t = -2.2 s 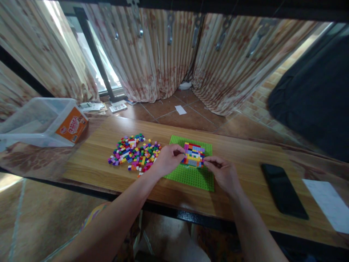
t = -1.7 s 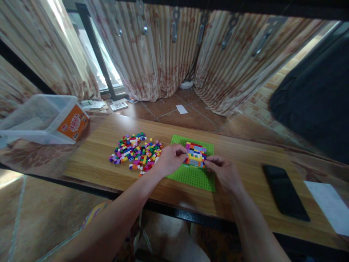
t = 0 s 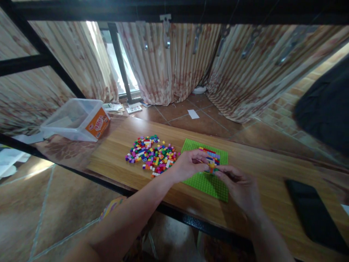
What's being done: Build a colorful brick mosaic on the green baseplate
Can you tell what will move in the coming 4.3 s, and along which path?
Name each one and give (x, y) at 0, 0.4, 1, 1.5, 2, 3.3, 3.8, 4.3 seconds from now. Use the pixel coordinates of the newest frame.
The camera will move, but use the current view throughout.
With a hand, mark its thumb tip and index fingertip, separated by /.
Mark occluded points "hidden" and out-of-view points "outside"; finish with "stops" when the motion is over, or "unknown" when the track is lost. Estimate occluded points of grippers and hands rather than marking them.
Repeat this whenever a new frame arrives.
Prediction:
left hand: (209, 169)/(210, 159) (196, 160)/(198, 156) (197, 162)/(201, 160) (196, 164)/(200, 160) (200, 167)/(202, 165) (168, 159)/(170, 158) (170, 158)/(174, 155) (179, 154)/(179, 157)
right hand: (217, 172)/(215, 170) (221, 171)/(218, 170) (217, 171)/(217, 170) (216, 170)/(217, 170) (225, 164)/(223, 166) stops

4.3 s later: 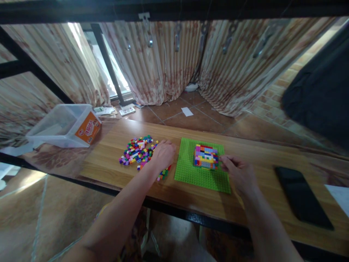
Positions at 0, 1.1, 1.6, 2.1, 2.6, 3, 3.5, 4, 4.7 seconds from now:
left hand: (173, 152)/(173, 155) (209, 164)/(209, 165) (211, 175)/(218, 169) (215, 180)/(219, 167) (215, 182)/(219, 168) (215, 183)/(220, 168) (180, 157)/(185, 158) (168, 153)/(171, 154) (198, 164)/(197, 162)
right hand: (220, 156)/(218, 159) (217, 161)/(215, 160) (212, 162)/(213, 161) (217, 161)/(218, 161) (214, 163)/(217, 162) (214, 164)/(216, 161) (221, 159)/(222, 158) (219, 159)/(219, 158) (205, 163)/(202, 159)

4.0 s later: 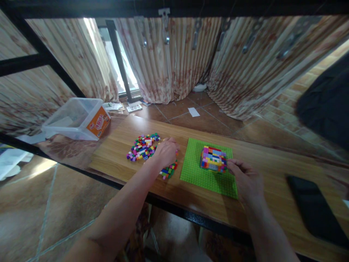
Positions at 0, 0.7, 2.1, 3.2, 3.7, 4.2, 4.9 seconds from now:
small magenta brick: hidden (206, 161) (208, 165) (208, 165) (210, 167) hidden hidden
left hand: (175, 152)/(178, 153) (205, 165)/(205, 164) (209, 171)/(209, 172) (208, 172)/(207, 174) (211, 171)/(212, 172) (211, 170)/(217, 162) (216, 178)/(220, 172)
right hand: (227, 162)/(227, 161) (214, 165)/(210, 160) (227, 170)/(226, 170) (224, 170)/(227, 171) (224, 170)/(227, 171) (223, 168)/(220, 166) (230, 168)/(228, 168)

